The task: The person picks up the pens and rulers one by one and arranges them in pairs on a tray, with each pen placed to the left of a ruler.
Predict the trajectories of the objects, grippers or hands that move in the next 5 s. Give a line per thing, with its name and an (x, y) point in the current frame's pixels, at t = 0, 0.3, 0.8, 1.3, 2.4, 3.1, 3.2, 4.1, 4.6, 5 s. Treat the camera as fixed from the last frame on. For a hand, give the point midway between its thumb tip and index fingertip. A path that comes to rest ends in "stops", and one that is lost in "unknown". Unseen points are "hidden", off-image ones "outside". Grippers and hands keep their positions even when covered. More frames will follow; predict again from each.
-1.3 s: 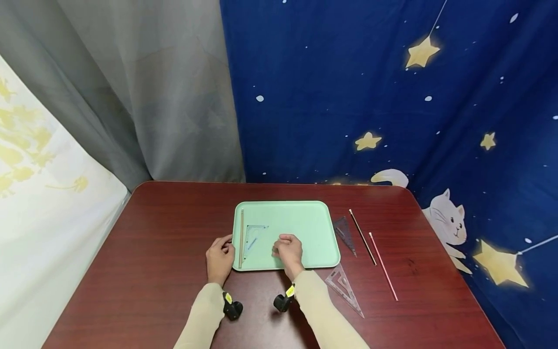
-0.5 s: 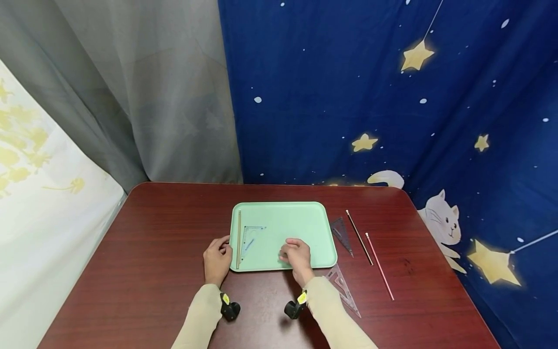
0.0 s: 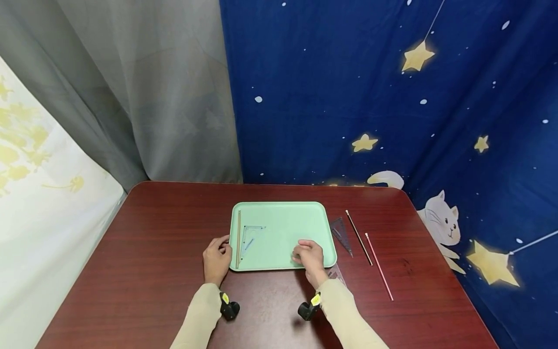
right hand: (291, 248) (297, 248) (307, 249) (319, 250) (346, 249) (360, 249) (360, 249) (361, 251) (355, 255) (351, 256)

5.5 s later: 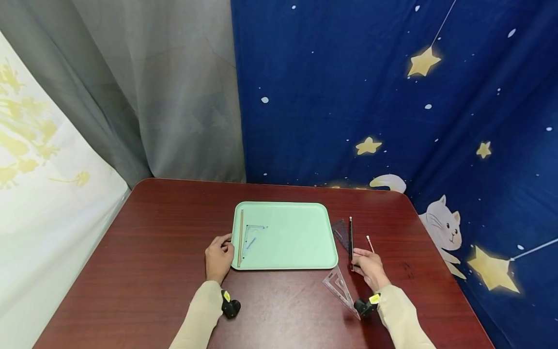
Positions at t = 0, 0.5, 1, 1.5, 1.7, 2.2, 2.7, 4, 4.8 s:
black pencil: (351, 243) (344, 242) (335, 241) (330, 242) (326, 243) (320, 242) (318, 242) (299, 237) (282, 234)
right hand: (349, 258) (342, 255) (333, 255) (327, 255) (324, 254) (319, 253) (317, 252) (295, 250) (279, 247)

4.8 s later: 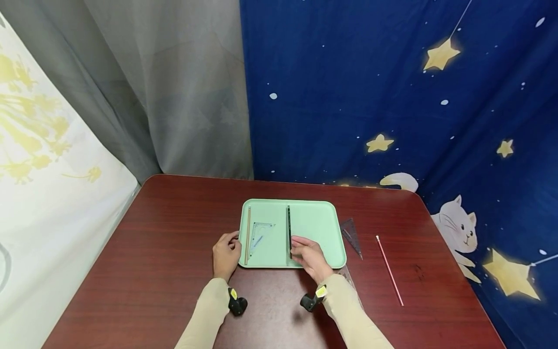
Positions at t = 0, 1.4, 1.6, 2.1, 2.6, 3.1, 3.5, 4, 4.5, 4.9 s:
black pencil: (289, 233) (277, 232) stops
right hand: (286, 245) (275, 246) (273, 245) (273, 246) (273, 246) (273, 247) (273, 247) (279, 248) (287, 250) (292, 255)

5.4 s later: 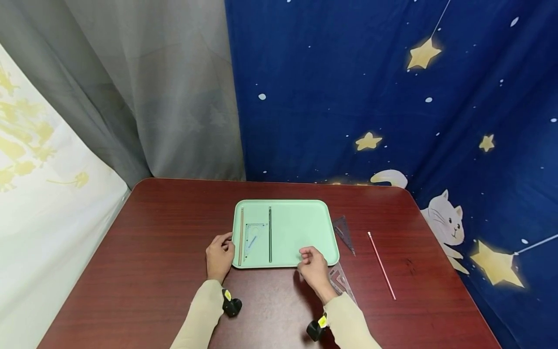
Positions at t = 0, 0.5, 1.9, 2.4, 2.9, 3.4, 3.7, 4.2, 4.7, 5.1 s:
right hand: (295, 261) (306, 269) (339, 285) (342, 289) (342, 289) (340, 289) (340, 292) (341, 297) (346, 294) (342, 290)

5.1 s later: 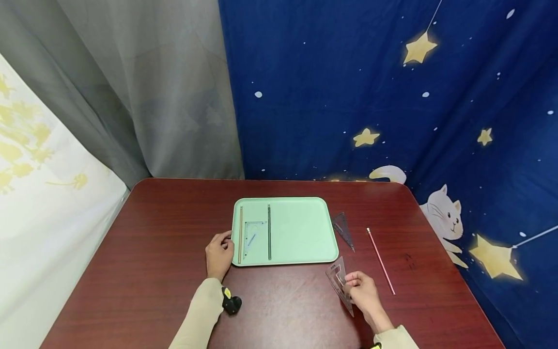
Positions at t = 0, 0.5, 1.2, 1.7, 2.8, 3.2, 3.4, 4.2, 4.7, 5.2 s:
clear triangle ruler: (339, 280) (336, 278) (330, 277) (324, 273) (311, 260) (306, 253) (305, 250) (295, 240) (289, 236) (284, 234)
right hand: (341, 286) (337, 283) (332, 278) (325, 274) (310, 264) (306, 258) (305, 254) (294, 243) (289, 240) (282, 237)

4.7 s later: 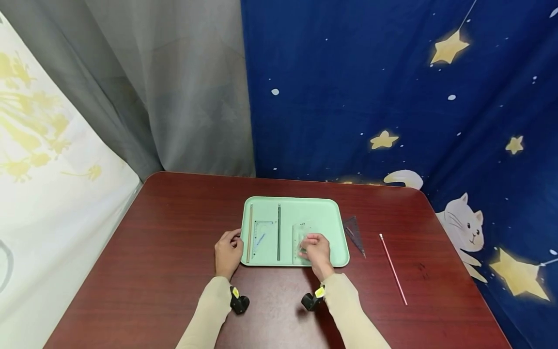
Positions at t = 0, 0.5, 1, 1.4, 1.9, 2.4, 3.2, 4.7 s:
right hand: (299, 241) (292, 238) (289, 237) (291, 239) (291, 239) (294, 239) (301, 244) (328, 260)

